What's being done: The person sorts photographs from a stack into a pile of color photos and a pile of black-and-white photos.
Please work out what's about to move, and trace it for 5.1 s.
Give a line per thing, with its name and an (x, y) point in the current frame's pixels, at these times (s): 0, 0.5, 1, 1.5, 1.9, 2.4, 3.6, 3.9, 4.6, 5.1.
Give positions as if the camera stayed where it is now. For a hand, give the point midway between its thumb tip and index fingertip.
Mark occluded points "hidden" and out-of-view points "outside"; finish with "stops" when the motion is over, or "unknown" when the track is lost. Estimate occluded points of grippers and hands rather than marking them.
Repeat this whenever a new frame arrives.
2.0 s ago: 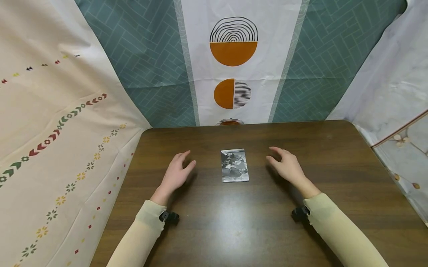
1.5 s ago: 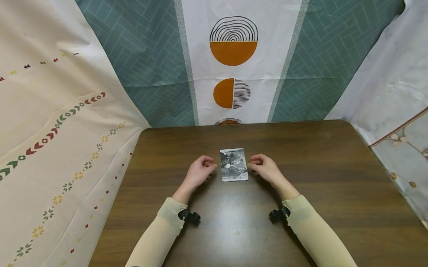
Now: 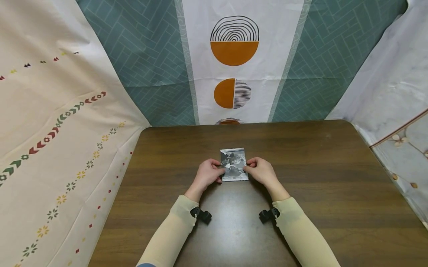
dark black-and-white photograph: (234, 165) (233, 163) (232, 160) (223, 157) (200, 159) (184, 161) (179, 166) stops
left hand: (221, 168) (221, 168) (219, 164) (210, 162) (188, 163) (172, 166) (168, 172) stops
right hand: (244, 166) (244, 166) (242, 163) (233, 162) (209, 163) (191, 166) (187, 173) stops

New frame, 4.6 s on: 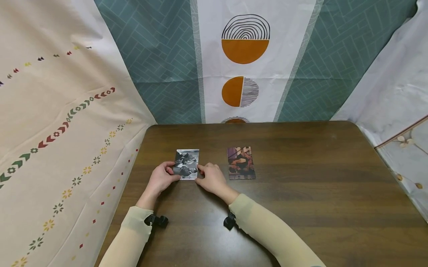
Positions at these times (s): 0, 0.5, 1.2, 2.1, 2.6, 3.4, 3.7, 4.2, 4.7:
left hand: (174, 171) (175, 169) (200, 162) (228, 166) stops
right hand: (194, 173) (194, 171) (212, 164) (251, 163) stops

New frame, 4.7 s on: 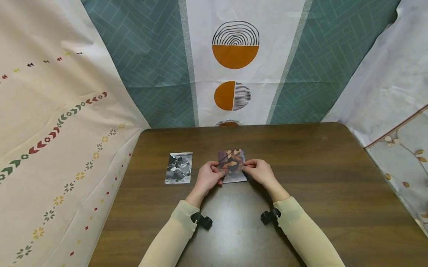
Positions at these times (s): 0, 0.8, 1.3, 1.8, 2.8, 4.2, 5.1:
red and brown color photograph: (231, 165) (231, 163) (229, 165) (229, 162) (260, 159) (285, 163) (286, 165)
left hand: (221, 168) (220, 168) (220, 168) (218, 167) (248, 164) (275, 170) (274, 169)
right hand: (242, 167) (241, 166) (239, 166) (239, 165) (270, 159) (295, 166) (294, 164)

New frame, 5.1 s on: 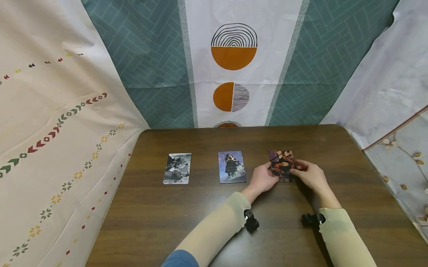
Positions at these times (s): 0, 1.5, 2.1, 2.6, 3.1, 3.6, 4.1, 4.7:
blue-purple photograph of a figure in black: (232, 167) (227, 167) (226, 165) (225, 165) (224, 164) (225, 162) (225, 160) (226, 159)
left hand: (272, 170) (217, 171) (218, 172) (218, 171) (219, 171) (219, 170) (219, 168) (220, 166)
right hand: (292, 165) (241, 169) (241, 169) (241, 169) (241, 169) (241, 169) (241, 168) (241, 164)

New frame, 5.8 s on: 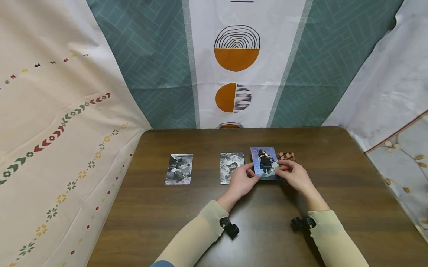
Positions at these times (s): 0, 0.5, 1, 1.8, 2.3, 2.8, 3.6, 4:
blue-purple photograph of a figure in black: (265, 162) (283, 165) (286, 166) stops
left hand: (255, 171) (272, 173) (276, 176) (276, 180) (274, 180) (275, 177) (265, 170) (244, 169)
right hand: (275, 167) (293, 169) (297, 171) (296, 171) (296, 171) (296, 171) (281, 164) (261, 165)

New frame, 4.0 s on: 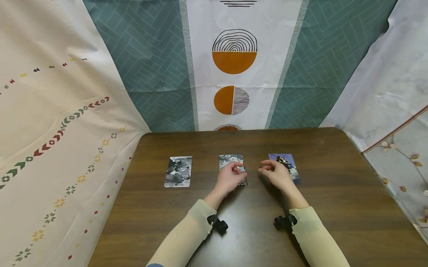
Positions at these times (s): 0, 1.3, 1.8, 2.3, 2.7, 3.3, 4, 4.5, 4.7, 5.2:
light black-and-white portrait photograph: (231, 166) (231, 169) (232, 169) (231, 169) (231, 168) (231, 167) (223, 163) (209, 164) (202, 164) (186, 167)
left hand: (243, 170) (218, 174) (218, 174) (219, 174) (219, 173) (219, 171) (211, 168) (197, 169) (190, 169) (174, 173)
right hand: (259, 167) (243, 173) (242, 173) (242, 172) (242, 171) (242, 169) (233, 167) (219, 167) (211, 167) (195, 170)

